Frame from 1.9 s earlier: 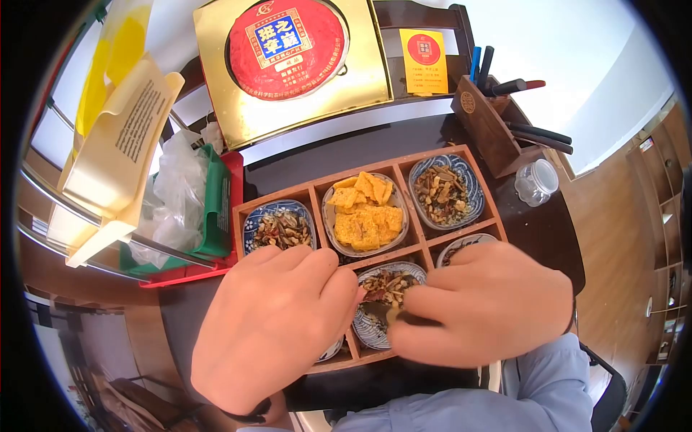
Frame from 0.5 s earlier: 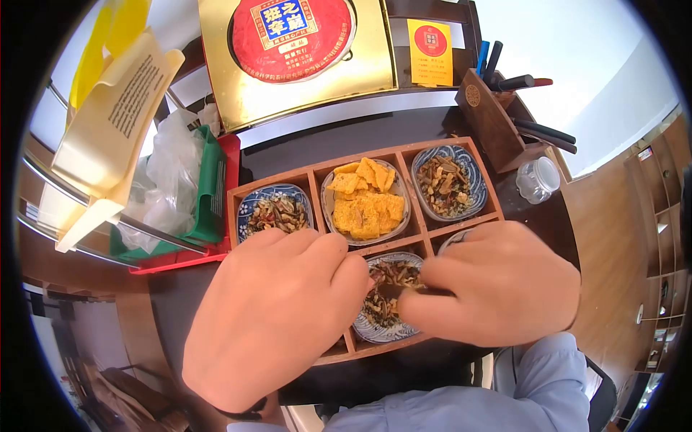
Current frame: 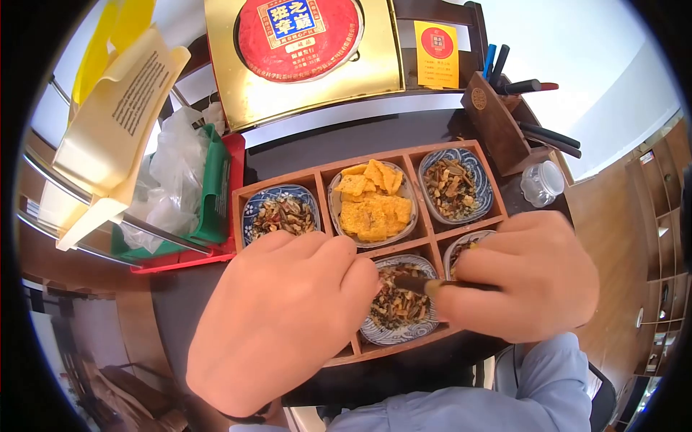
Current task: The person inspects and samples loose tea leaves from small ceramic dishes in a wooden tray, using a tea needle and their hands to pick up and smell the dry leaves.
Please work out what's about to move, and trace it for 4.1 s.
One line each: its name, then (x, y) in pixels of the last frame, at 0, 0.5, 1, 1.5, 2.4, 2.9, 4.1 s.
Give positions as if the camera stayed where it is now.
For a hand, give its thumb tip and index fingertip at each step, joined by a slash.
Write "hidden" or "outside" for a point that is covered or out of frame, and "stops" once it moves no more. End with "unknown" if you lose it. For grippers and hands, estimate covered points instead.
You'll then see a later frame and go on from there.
dark tea needle with brass band: (434, 287) (423, 293) (430, 293) (441, 311) (420, 322) (428, 319) (424, 318)
right hand: (458, 314)/(454, 297) (451, 312)/(449, 300) (452, 317)/(458, 310) (471, 322)/(472, 316) (453, 336)/(440, 336) (461, 328)/(455, 327) (464, 330)/(449, 326)

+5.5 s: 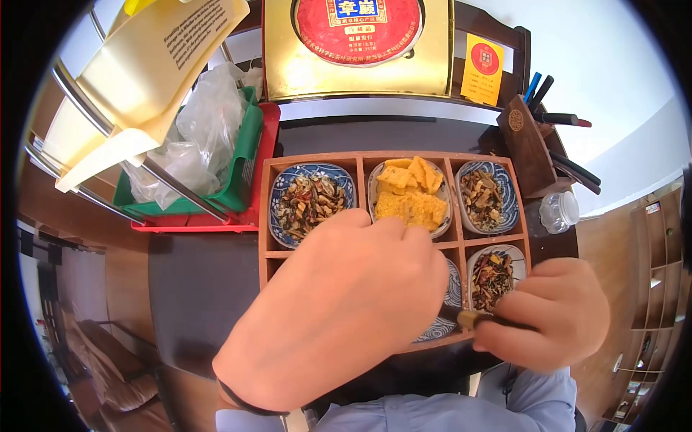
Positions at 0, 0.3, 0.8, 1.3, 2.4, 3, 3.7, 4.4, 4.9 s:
dark tea needle with brass band: (468, 319) (467, 325) (455, 307) (471, 319) (467, 307) (471, 316) (460, 305) (467, 306) (451, 320)
left hand: (394, 290)/(392, 284) (391, 291)/(390, 284) (390, 283)/(384, 274) (358, 263)/(351, 252) (341, 245)/(322, 238) (348, 248)/(326, 247) (358, 255)/(341, 249) (393, 276)/(390, 272) (383, 276)/(386, 272)
right hand: (486, 336)/(489, 324) (491, 334)/(493, 333) (482, 322)/(484, 321) (490, 332)/(498, 326) (489, 325)/(499, 310) (498, 329)/(506, 315) (482, 325)/(491, 313) (485, 324)/(496, 317) (471, 337)/(477, 327)

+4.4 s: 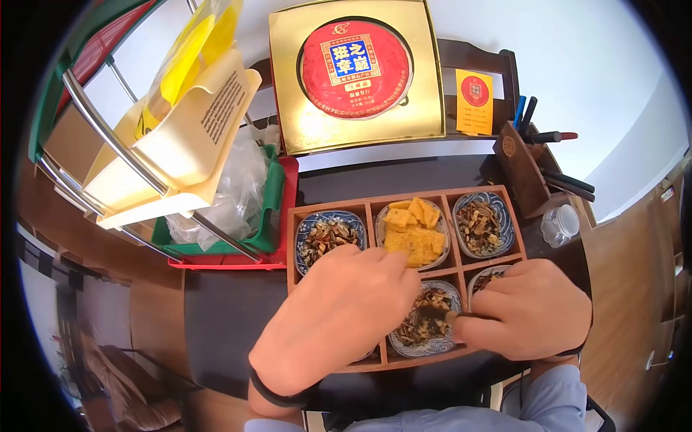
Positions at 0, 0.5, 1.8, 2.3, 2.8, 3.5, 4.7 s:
dark tea needle with brass band: (452, 316) (441, 330) (450, 315) (465, 310) (459, 312) (452, 326) (440, 322)
left hand: (391, 296)/(387, 293) (382, 296)/(384, 293) (380, 290)/(367, 284) (370, 289)/(360, 282) (373, 289)/(360, 283) (373, 284)/(359, 280) (389, 290)/(376, 287)
right hand: (470, 331)/(476, 324) (460, 344)/(462, 334) (471, 330)/(474, 320) (484, 324)/(484, 313) (483, 324)/(485, 314) (482, 336)/(482, 332) (465, 336)/(464, 329)

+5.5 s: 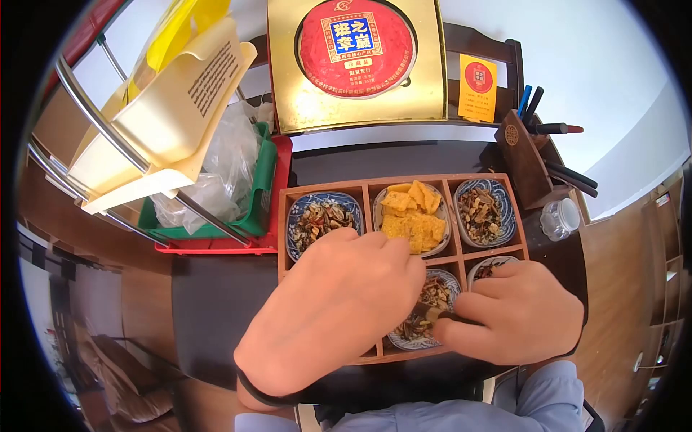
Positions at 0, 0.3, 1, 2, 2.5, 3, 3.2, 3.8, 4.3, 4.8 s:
dark tea needle with brass band: (438, 314) (441, 304) (464, 304) (447, 328) (439, 335) (453, 336) (454, 328) (446, 322) (447, 322) (456, 314)
left hand: (399, 287)/(386, 283) (399, 287)/(383, 284) (393, 286)/(379, 281) (385, 278)/(374, 272) (384, 277)/(373, 272) (383, 279)/(373, 273) (389, 284)/(381, 277) stops
right hand: (460, 331)/(456, 329) (465, 322)/(469, 317) (479, 322)/(488, 321) (464, 344)/(467, 340) (459, 348)/(462, 345) (467, 350)/(466, 345) (471, 343)/(471, 339) (463, 336)/(470, 332) (461, 334)/(470, 328) (472, 327)/(486, 325)

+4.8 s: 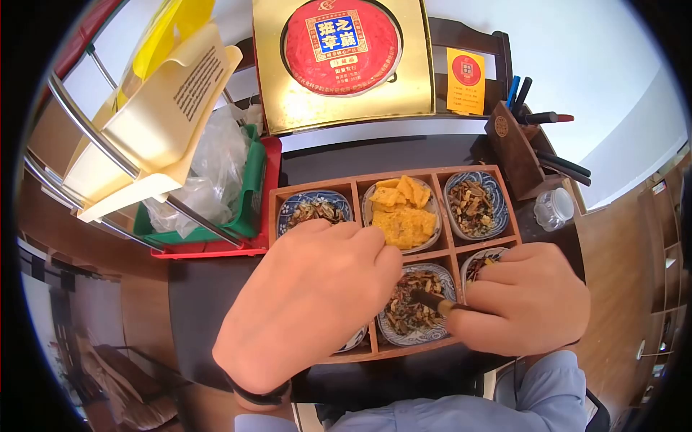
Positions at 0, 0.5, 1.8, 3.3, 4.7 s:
dark tea needle with brass band: (447, 308) (464, 320) (443, 311) (449, 320) (438, 306)
right hand: (463, 321)/(477, 318) (478, 330)/(495, 326) (454, 325)/(461, 321) (460, 334)/(470, 333) (448, 322)/(458, 317)

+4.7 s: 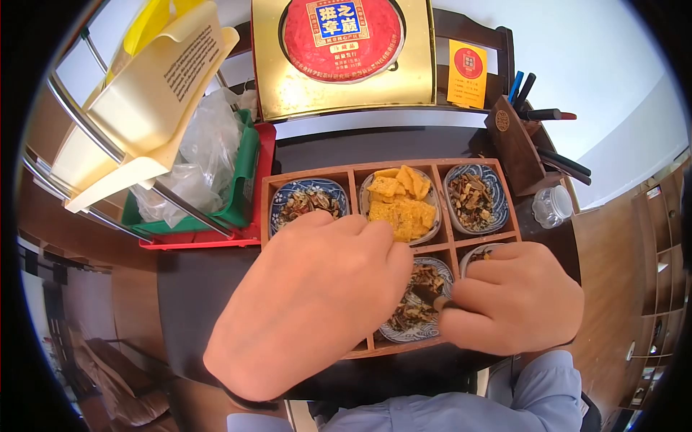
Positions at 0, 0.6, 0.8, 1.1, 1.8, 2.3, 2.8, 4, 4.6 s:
dark tea needle with brass band: (441, 303) (436, 308) (449, 315) (448, 310) (456, 306) (446, 304) (453, 319) (554, 243) (580, 91)
left hand: (380, 280)/(367, 272) (377, 279)/(367, 270) (377, 279)/(367, 270) (376, 280)/(365, 271) (378, 280)/(369, 271) (381, 285)/(374, 276) (380, 285)/(374, 279) (420, 331)/(392, 309) (377, 299)/(345, 288)
right hand: (451, 320)/(463, 315) (450, 321)/(463, 325) (463, 328)/(478, 329) (470, 330)/(480, 325) (465, 324)/(482, 320) (451, 324)/(468, 313) (472, 333)/(483, 327) (594, 192)/(592, 198) (589, 76)/(593, 80)

